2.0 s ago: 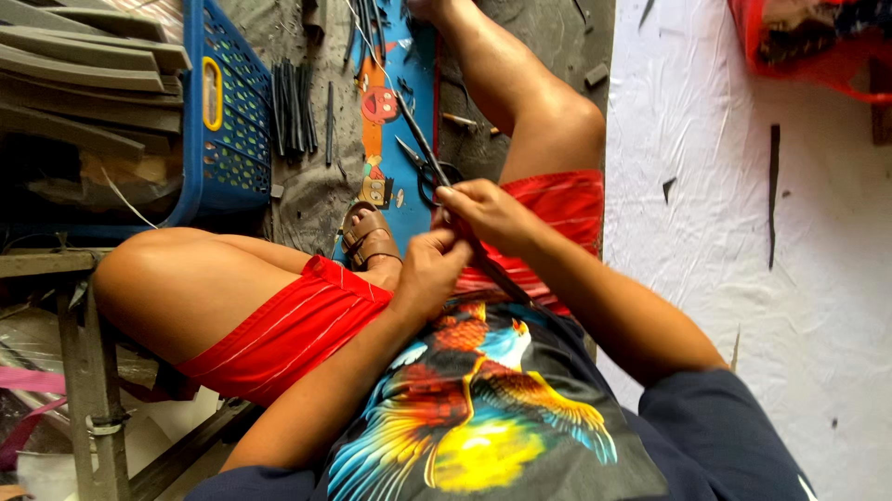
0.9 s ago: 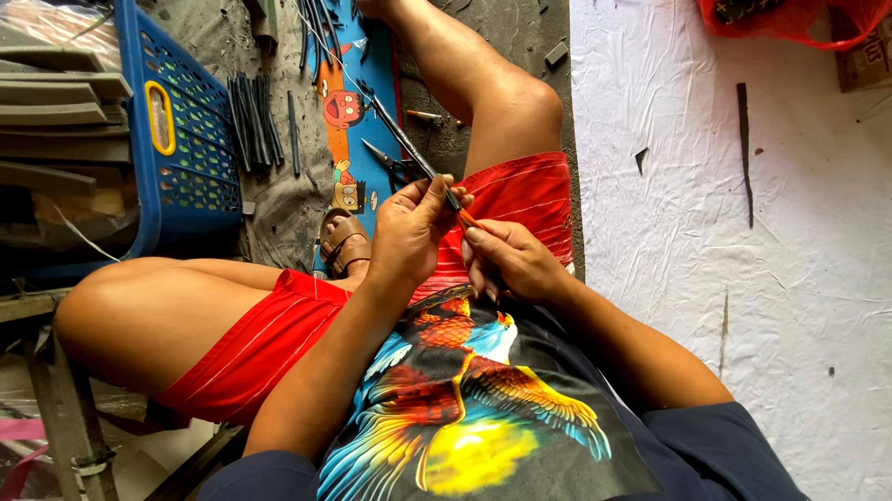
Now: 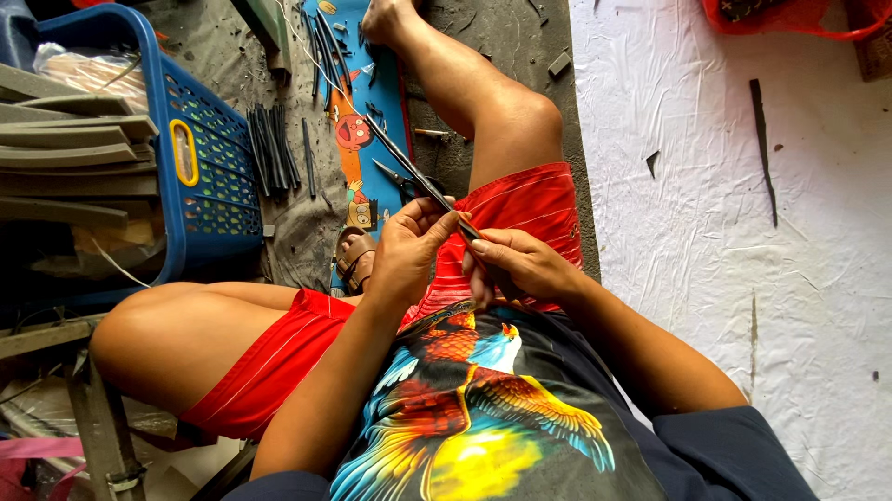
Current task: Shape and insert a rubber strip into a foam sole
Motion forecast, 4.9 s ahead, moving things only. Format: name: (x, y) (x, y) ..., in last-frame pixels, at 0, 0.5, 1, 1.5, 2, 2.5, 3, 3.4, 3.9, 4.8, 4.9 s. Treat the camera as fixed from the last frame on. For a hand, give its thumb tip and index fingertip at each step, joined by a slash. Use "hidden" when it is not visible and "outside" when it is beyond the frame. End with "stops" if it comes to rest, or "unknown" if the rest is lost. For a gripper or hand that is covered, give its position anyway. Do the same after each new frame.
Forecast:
black rubber strip with grey foam end: (424, 182) (435, 178) (429, 181) (432, 187) (432, 190) (438, 204) (437, 207) (446, 209) (470, 205) stops
wire with orange ribbon loop: (339, 88) (352, 88) (352, 95) (356, 96) (354, 96) (354, 110) (356, 118) (367, 121) (375, 113) (370, 108) (365, 109)
left hand: (455, 212)/(450, 195) (461, 208)/(460, 204) (460, 222)/(457, 216) (456, 227)/(458, 226) (445, 208)/(462, 200) (458, 225)/(478, 218) (439, 213)/(456, 208) (466, 228)/(488, 227) (504, 222)/(514, 213) (486, 214)/(504, 203) (494, 217)/(503, 211)
right hand: (473, 245)/(464, 271) (473, 232)/(474, 221) (466, 236)/(467, 234) (467, 235)/(468, 233) (472, 232)/(471, 249) (481, 260)/(485, 283) (480, 260)/(483, 283) (492, 266)/(489, 283) (505, 257)/(514, 239) (514, 253)/(510, 261) (509, 257)/(505, 262)

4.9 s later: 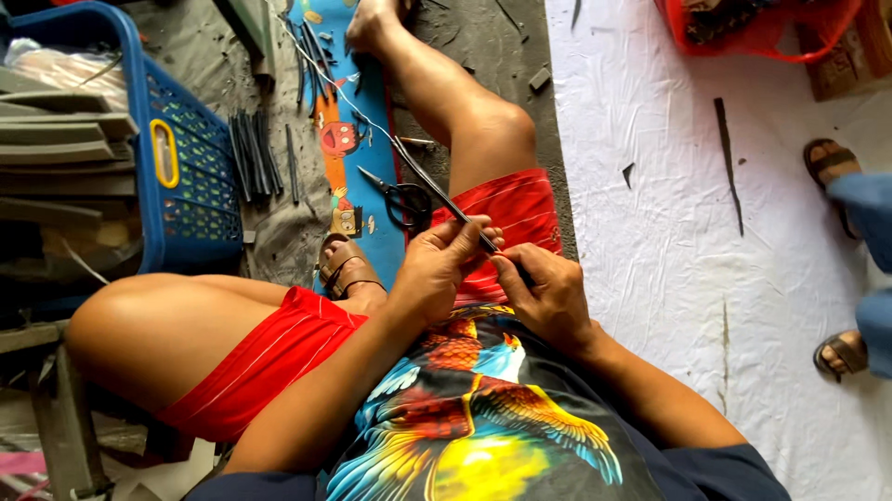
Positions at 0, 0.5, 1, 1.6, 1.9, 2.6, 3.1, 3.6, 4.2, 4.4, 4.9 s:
black rubber strip with grey foam end: (452, 206) (458, 217) (465, 216) (475, 225) (476, 225) (480, 230) (473, 221) (471, 230) (487, 242) stops
wire with orange ribbon loop: (355, 111) (345, 106) (364, 117) (375, 122) (379, 117) (386, 120) (376, 119) (364, 117) (380, 113) (385, 119) (386, 118)
left hand: (481, 220)/(489, 214) (434, 183)/(447, 178) (492, 236)/(505, 234) (503, 242)/(513, 238) (507, 249)/(517, 248) (520, 253)/(527, 261) (504, 243)/(508, 244) (505, 258)/(499, 246) (515, 279)/(516, 243) (515, 266)/(508, 259) (517, 284)/(525, 233)
right hand: (496, 258)/(492, 264) (500, 263)/(496, 270) (499, 259)/(500, 262) (509, 275)/(512, 259) (516, 272)/(512, 271) (520, 280)/(519, 282) (527, 270)/(514, 285) (525, 268)/(513, 283) (521, 281)/(517, 287) (516, 287)/(517, 289) (526, 279)/(515, 288)

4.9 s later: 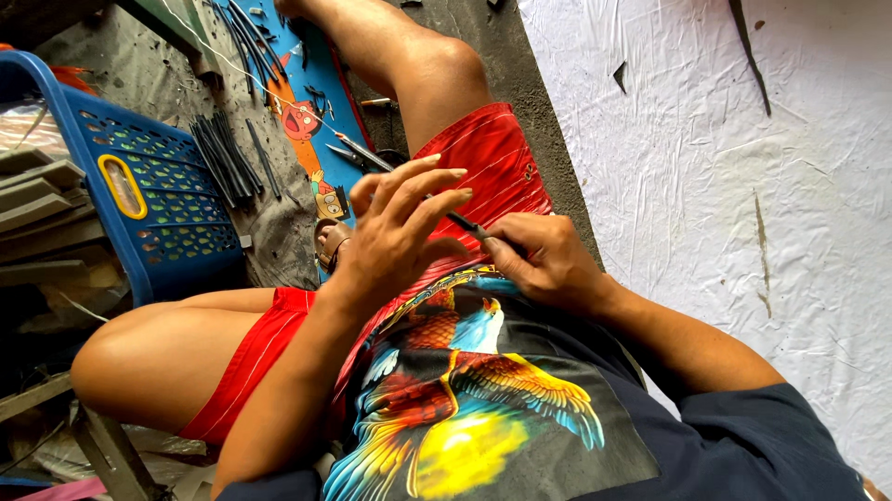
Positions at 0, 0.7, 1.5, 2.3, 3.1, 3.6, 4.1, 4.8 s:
black rubber strip with grey foam end: (439, 207) (438, 189) (409, 201) (410, 209) (424, 204) (432, 203) (404, 191) (413, 206)
wire with orange ribbon loop: (283, 102) (290, 92) (265, 107) (270, 116) (293, 116) (291, 109) (257, 111) (268, 116)
left hand: (475, 249)/(471, 191) (467, 227)/(450, 202) (470, 249)/(467, 249) (395, 181)/(413, 177) (410, 180)/(426, 179) (414, 173)/(424, 165) (354, 159)/(352, 147) (364, 164)/(368, 151)
right hand: (487, 241)/(480, 251) (495, 229)/(494, 244) (467, 237)/(458, 229) (473, 261)/(473, 255) (464, 246)/(487, 255) (463, 229)/(476, 255) (436, 216)/(436, 208) (426, 224)/(437, 251)

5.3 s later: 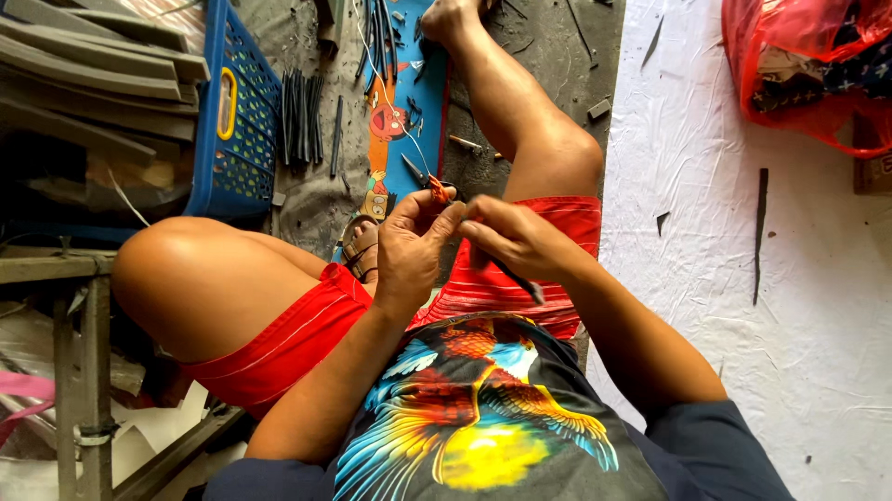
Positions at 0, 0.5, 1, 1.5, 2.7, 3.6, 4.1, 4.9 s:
black rubber strip with grey foam end: (495, 256) (497, 253) (445, 232) (444, 216) (561, 303) (412, 64) (392, 28) outside
wire with orange ribbon loop: (403, 128) (416, 124) (407, 118) (399, 130) (425, 110) outside stops
left hand: (457, 204)/(453, 191) (474, 209)/(473, 197) (446, 204)/(430, 177) (443, 211)/(418, 169) (552, 254)/(552, 257) outside outside outside
right hand: (467, 227)/(462, 237) (485, 243)/(485, 271) (430, 181)/(428, 192) (430, 186)/(435, 197) (591, 364)/(584, 370) (429, 104)/(410, 119) (411, 71)/(398, 108) outside

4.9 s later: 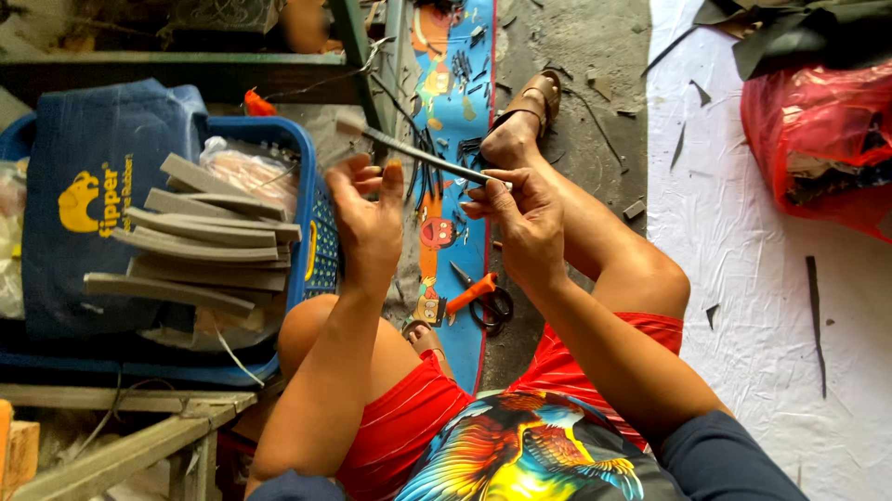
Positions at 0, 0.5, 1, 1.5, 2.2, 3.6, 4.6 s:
black rubber strip with grey foam end: (425, 157) (375, 162) (285, 166) (335, 158) (341, 157) (297, 183) (333, 146)
left hand: (396, 167)/(361, 158) (382, 162)/(395, 170) (271, 153)/(297, 154) (322, 149)/(338, 145) (336, 144)/(354, 142) (263, 151)/(289, 157) (376, 165)/(375, 164)
right hand: (493, 183)/(488, 176) (400, 205)/(400, 238) (429, 304)/(426, 315) (381, 218)/(376, 224) (376, 187)/(367, 213) (357, 274)/(368, 242) (381, 197)/(364, 198)

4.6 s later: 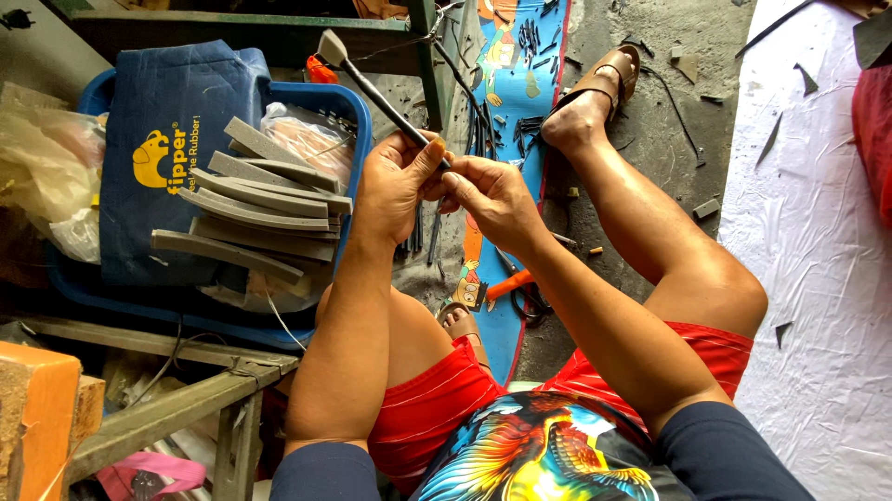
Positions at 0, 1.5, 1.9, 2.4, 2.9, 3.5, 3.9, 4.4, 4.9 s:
black rubber strip with grey foam end: (396, 117) (397, 136) (399, 137) (391, 137) (390, 133) (384, 132) (383, 124) (391, 134) (406, 163)
left hand: (438, 140)/(436, 138) (452, 134)/(448, 161) (448, 131)/(450, 162) (460, 134)/(448, 168) (456, 132)/(445, 166) (451, 132)/(444, 167) (457, 135)/(447, 167) (408, 116)/(415, 126) (374, 113)/(386, 121)
right hand: (441, 175)/(423, 174) (450, 169)/(437, 175) (465, 165)/(443, 169) (448, 174)/(448, 169) (456, 173)/(448, 173) (469, 169)/(459, 168) (461, 170)/(455, 172) (461, 174)/(453, 192) (462, 207)/(460, 226)

